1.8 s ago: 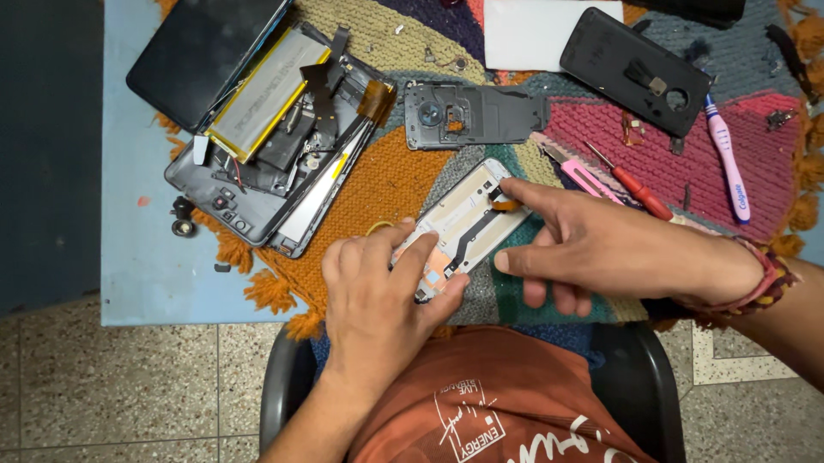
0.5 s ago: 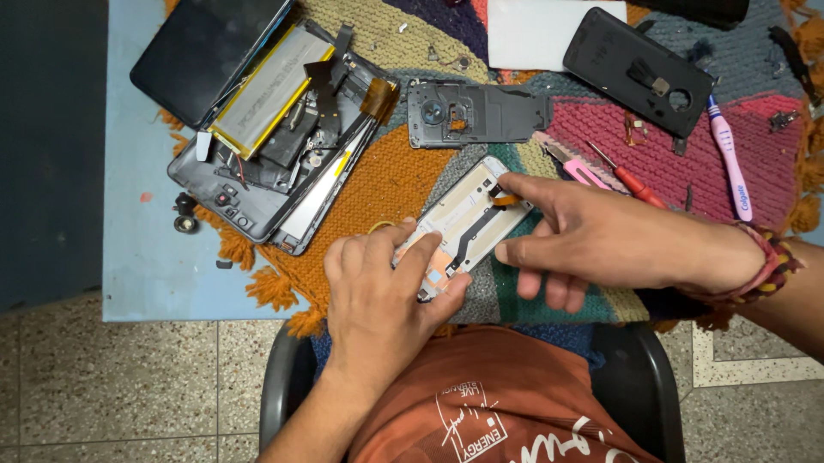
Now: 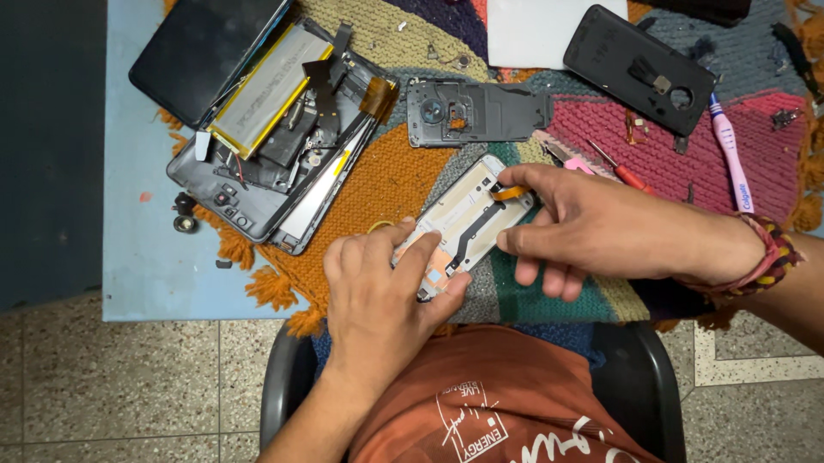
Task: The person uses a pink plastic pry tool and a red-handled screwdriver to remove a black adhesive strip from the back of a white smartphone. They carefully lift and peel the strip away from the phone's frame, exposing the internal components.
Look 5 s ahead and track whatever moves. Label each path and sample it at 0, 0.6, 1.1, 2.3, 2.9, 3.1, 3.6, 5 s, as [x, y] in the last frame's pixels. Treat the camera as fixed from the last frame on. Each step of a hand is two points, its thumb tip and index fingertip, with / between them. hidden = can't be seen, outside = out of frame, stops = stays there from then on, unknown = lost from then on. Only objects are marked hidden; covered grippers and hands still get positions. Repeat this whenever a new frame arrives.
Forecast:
black and orange flex strip: [511, 193] [513, 201] [509, 203] [500, 194] [503, 186] [504, 189] [507, 199] [492, 221]
left hand: [462, 277]/[432, 235] [463, 279]/[433, 235] [464, 279]/[433, 235] [463, 279]/[435, 234] [463, 277]/[434, 235] [463, 277]/[434, 235] [463, 276]/[433, 234] [487, 177]/[495, 164]
right hand: [495, 238]/[497, 184] [520, 249]/[509, 188] [510, 253]/[505, 185] [479, 249]/[496, 168] [485, 233]/[492, 177] [492, 237]/[501, 181] [514, 245]/[504, 198] [500, 282]/[487, 215]

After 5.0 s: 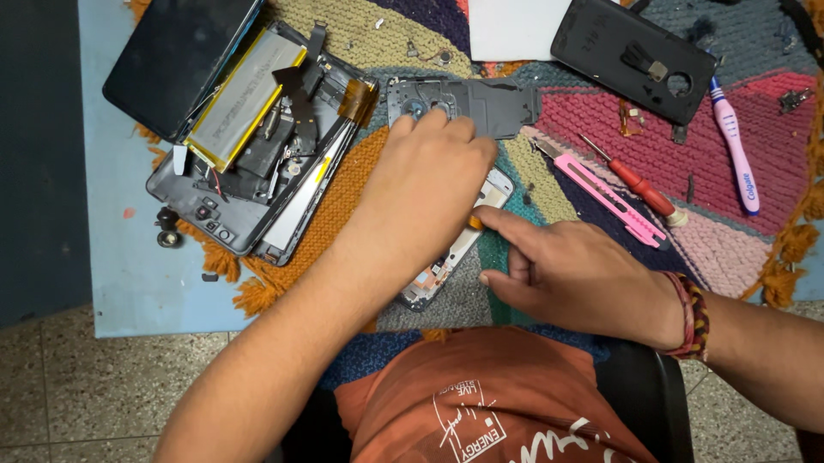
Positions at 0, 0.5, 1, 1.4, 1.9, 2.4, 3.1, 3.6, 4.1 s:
white smartphone frame: [453, 240] [453, 240] [453, 240] [453, 240] [443, 215] [439, 215] stops
black and orange flex strip: [475, 221] [475, 220] [473, 219] [466, 210] [456, 198] [452, 198] [449, 202] stops
left hand: [468, 177]/[476, 162] [468, 193]/[478, 155] [468, 189]/[478, 153] [460, 206]/[475, 184] [434, 274]/[447, 239] [435, 273]/[441, 242] stops
right hand: [485, 285]/[471, 216] [491, 285]/[470, 210] [490, 283]/[469, 212] [484, 274]/[463, 214] [490, 215]/[491, 177] [482, 205]/[476, 164] [473, 181]/[478, 174] [468, 195]/[466, 177] [468, 193]/[468, 176]

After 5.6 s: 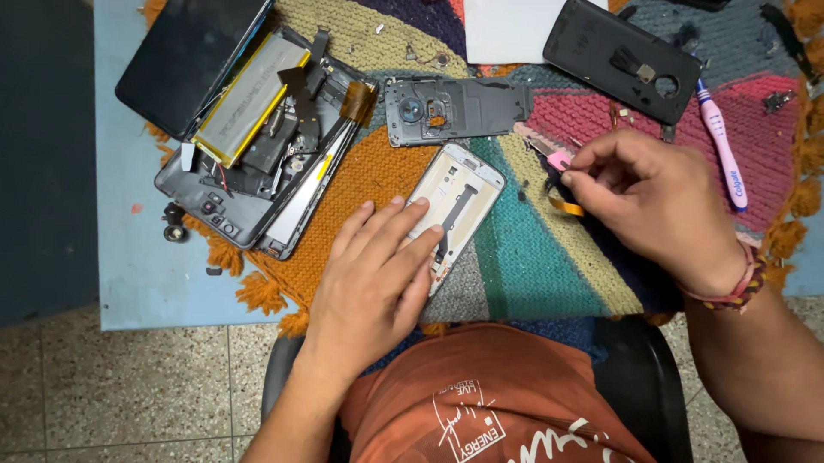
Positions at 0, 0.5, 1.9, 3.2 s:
white smartphone frame: [443, 217] [441, 220] [435, 238] [450, 250]
left hand: [428, 267]/[436, 229] [426, 299]/[426, 261] [440, 325]/[406, 288] [462, 338]/[440, 261]
right hand: [573, 180]/[581, 165] [581, 178]/[584, 158] [545, 228]/[551, 205] [581, 191]/[596, 165]

